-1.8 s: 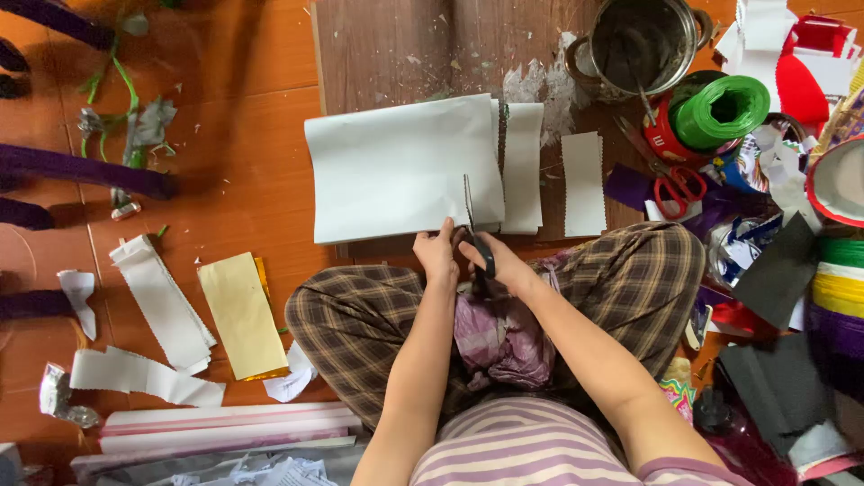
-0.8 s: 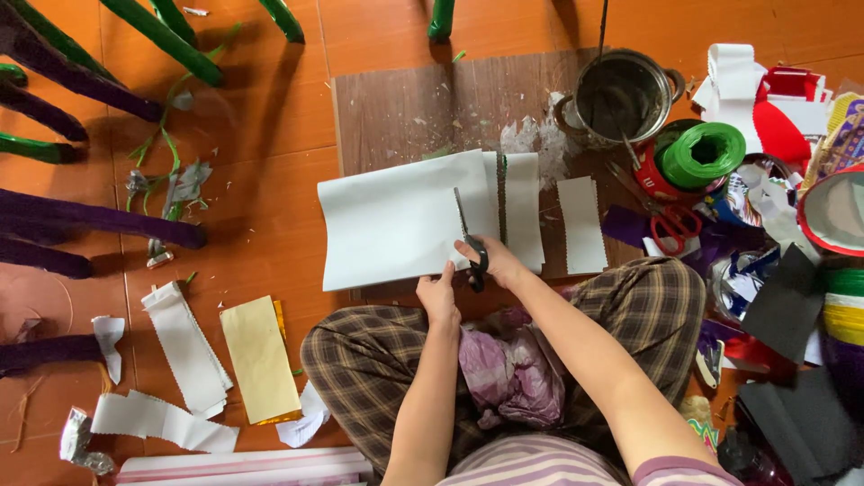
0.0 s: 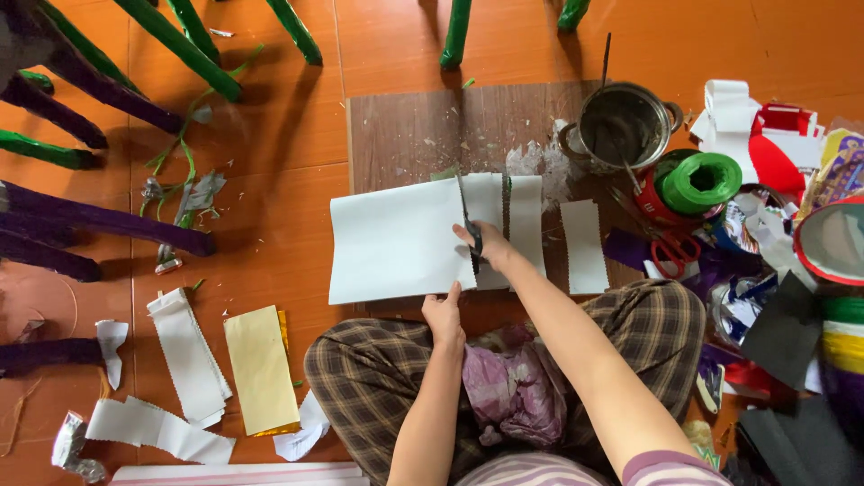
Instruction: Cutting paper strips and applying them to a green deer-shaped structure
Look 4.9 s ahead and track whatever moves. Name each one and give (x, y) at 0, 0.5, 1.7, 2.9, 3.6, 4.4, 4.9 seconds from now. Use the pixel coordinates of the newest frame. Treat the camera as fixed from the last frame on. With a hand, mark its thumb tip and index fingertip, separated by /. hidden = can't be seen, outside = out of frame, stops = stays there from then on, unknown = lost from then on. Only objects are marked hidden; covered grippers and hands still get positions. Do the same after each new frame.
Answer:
black-handled pinking shears: (470, 229) (467, 250) (468, 314) (457, 287) (455, 255) (453, 227) (445, 216)
left hand: (458, 280)/(444, 284) (449, 273)/(441, 282) (439, 274)/(433, 281) (431, 283)/(428, 295) (437, 281)/(432, 292) (440, 281)/(435, 293) (424, 277)/(425, 290)
right hand: (448, 226)/(463, 238) (451, 271)/(465, 248) (457, 339)/(469, 318) (441, 290)/(448, 293) (437, 255)/(449, 261) (433, 231)/(447, 231) (437, 244)/(443, 210)

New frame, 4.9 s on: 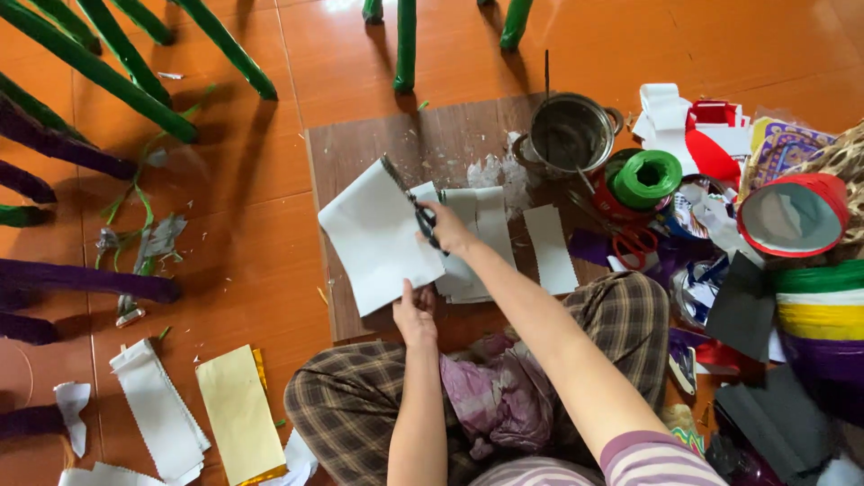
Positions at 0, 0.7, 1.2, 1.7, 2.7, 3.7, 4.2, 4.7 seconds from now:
black-handled pinking shears: (419, 213) (461, 330) (446, 313) (437, 301) (429, 268) (421, 243) (418, 241) (429, 210)
folded white paper sheet with green backing: (378, 239) (392, 239) (392, 235) (395, 240) (394, 242) (390, 245) (386, 254) (384, 222)
left hand: (403, 276)/(404, 289) (411, 283)/(403, 290) (415, 281)/(406, 288) (418, 285)/(411, 292) (425, 287)/(408, 290) (423, 288)/(411, 294) (425, 290)/(417, 299) (362, 274)/(358, 264)
right hand: (413, 242)/(416, 208) (456, 351)/(459, 346) (434, 332)/(439, 318) (427, 310)/(431, 316) (414, 272)/(421, 271) (403, 251)/(416, 250) (401, 248)/(412, 244) (419, 244)/(425, 199)

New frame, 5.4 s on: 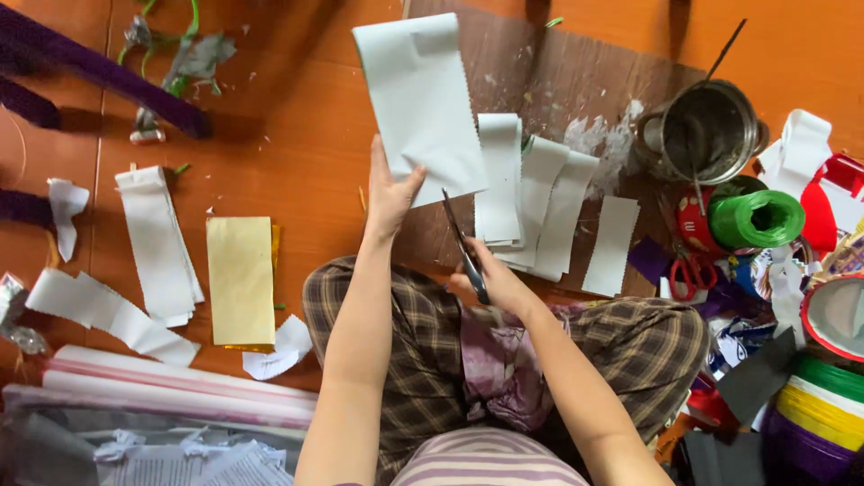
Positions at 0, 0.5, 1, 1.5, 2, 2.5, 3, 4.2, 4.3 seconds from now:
black-handled pinking shears: (462, 250) (457, 239) (460, 247) (462, 247) (465, 236) (459, 223) (467, 204) (499, 256) (517, 276)
folded white paper sheet with green backing: (420, 111) (422, 112) (437, 130) (448, 157) (456, 169) (451, 178) (447, 181) (454, 235) (458, 244)
left hand: (431, 170)/(383, 135) (431, 171)/(384, 138) (436, 181)/(397, 145) (448, 204)/(419, 165) (448, 195)/(418, 166) (444, 199)/(420, 164) (449, 204)/(420, 163) (454, 197)/(436, 162) (457, 207)/(441, 165)
right hand: (452, 284)/(460, 243) (442, 270)/(456, 233) (443, 275)/(451, 248) (451, 256)/(456, 247) (450, 246)/(455, 241) (454, 214)/(454, 222) (451, 204)/(456, 205) (477, 291)/(492, 248) (499, 310)/(510, 262)

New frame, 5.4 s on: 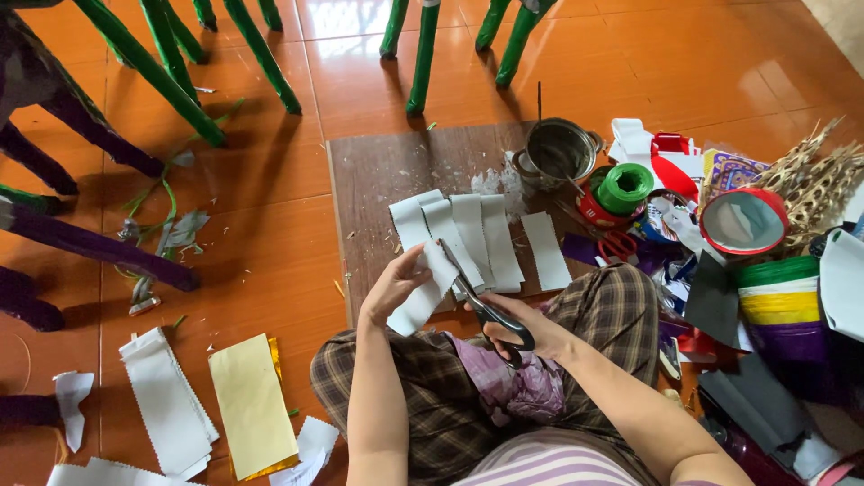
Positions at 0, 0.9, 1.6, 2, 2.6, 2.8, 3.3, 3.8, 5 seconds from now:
black-handled pinking shears: (479, 304) (482, 263) (431, 341) (482, 312) (477, 317) (477, 313) (477, 307) (473, 304) (526, 254)
folded white paper sheet with green backing: (425, 286) (452, 279) (433, 269) (420, 288) (424, 283) (419, 271) (436, 264) (438, 278) (347, 271)
left hand: (433, 278)/(432, 244) (450, 286)/(448, 252) (427, 258)/(414, 233) (421, 263)/(407, 225) (423, 259)/(415, 225) (412, 257)/(409, 227) (414, 267)/(433, 235) (418, 279)/(443, 253) (398, 278)/(389, 277)
right hand: (483, 326)/(473, 309) (465, 282)/(481, 243) (471, 331)/(432, 317) (495, 347)/(471, 299) (481, 348)/(464, 302) (484, 339)/(465, 302) (482, 322)/(470, 308) (476, 312)/(467, 299) (525, 263)/(538, 239)

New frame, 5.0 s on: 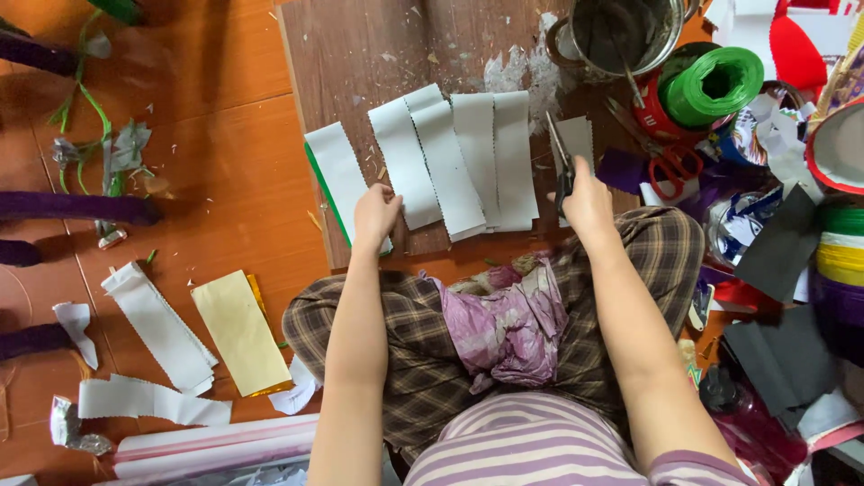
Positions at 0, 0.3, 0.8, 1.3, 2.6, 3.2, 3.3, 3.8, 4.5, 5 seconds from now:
bunch of white and green paper strips: (425, 162) (415, 157) (390, 159) (418, 171) (244, 287) (382, 303) (381, 320) (180, 376) (222, 420) (256, 395)
stack of white zigzag-edged paper strips: (494, 159) (494, 159) (494, 159) (494, 159) (476, 145) (461, 261) (461, 261) (461, 261) (486, 181) (503, 162)
left hand: (399, 200)/(390, 195) (407, 184)/(385, 186) (381, 162)/(375, 157) (419, 180)/(405, 141) (254, 274)/(226, 264) (390, 295)/(381, 267) (377, 282)/(382, 268) (221, 382)/(158, 394) (245, 378)/(186, 388) (473, 232)/(466, 214)
right hand: (554, 194)/(578, 161) (566, 192)/(571, 164) (447, 198)/(467, 174) (429, 190)/(437, 183) (454, 201)/(455, 185) (420, 338)/(400, 326) (423, 337)/(405, 332) (437, 328)/(431, 308) (497, 231)/(502, 207) (520, 216)/(518, 198)

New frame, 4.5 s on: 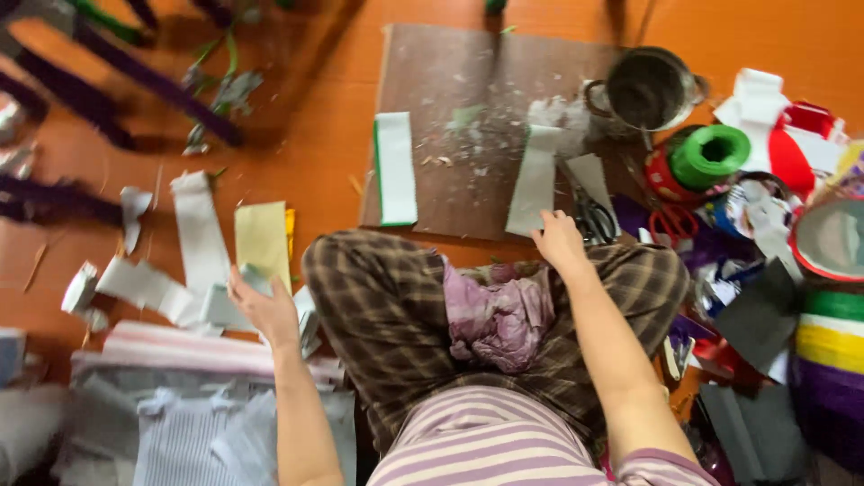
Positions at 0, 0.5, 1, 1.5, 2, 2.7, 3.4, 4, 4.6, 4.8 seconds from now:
black-handled pinking shears: (589, 211) (589, 211) (589, 211) (589, 211) (589, 211) (589, 211) (589, 211) (609, 203) (549, 263) (547, 273)
bunch of white and green paper strips: (250, 308) (284, 305) stops
stack of white zigzag-edged paper strips: (535, 181) (553, 173) (553, 166) (545, 159) (552, 168) (542, 188) (460, 240) (464, 234) stops
left hand: (281, 281)/(235, 266) (509, 231)/(507, 216) (527, 225)/(516, 220) (526, 219)/(517, 218) (524, 228)/(521, 222) (531, 229)/(521, 220) (459, 188)/(451, 181) (456, 182)/(458, 179) (474, 194)/(472, 163) (475, 197)/(475, 166)
right hand: (532, 232)/(541, 214) (555, 229)/(557, 213) (556, 219)/(556, 214) (552, 213)/(551, 207) (551, 228)/(548, 224) (541, 214)/(548, 207) (551, 240)/(552, 229) (608, 231)/(619, 204) (531, 295)/(530, 239) (530, 304)/(527, 251)

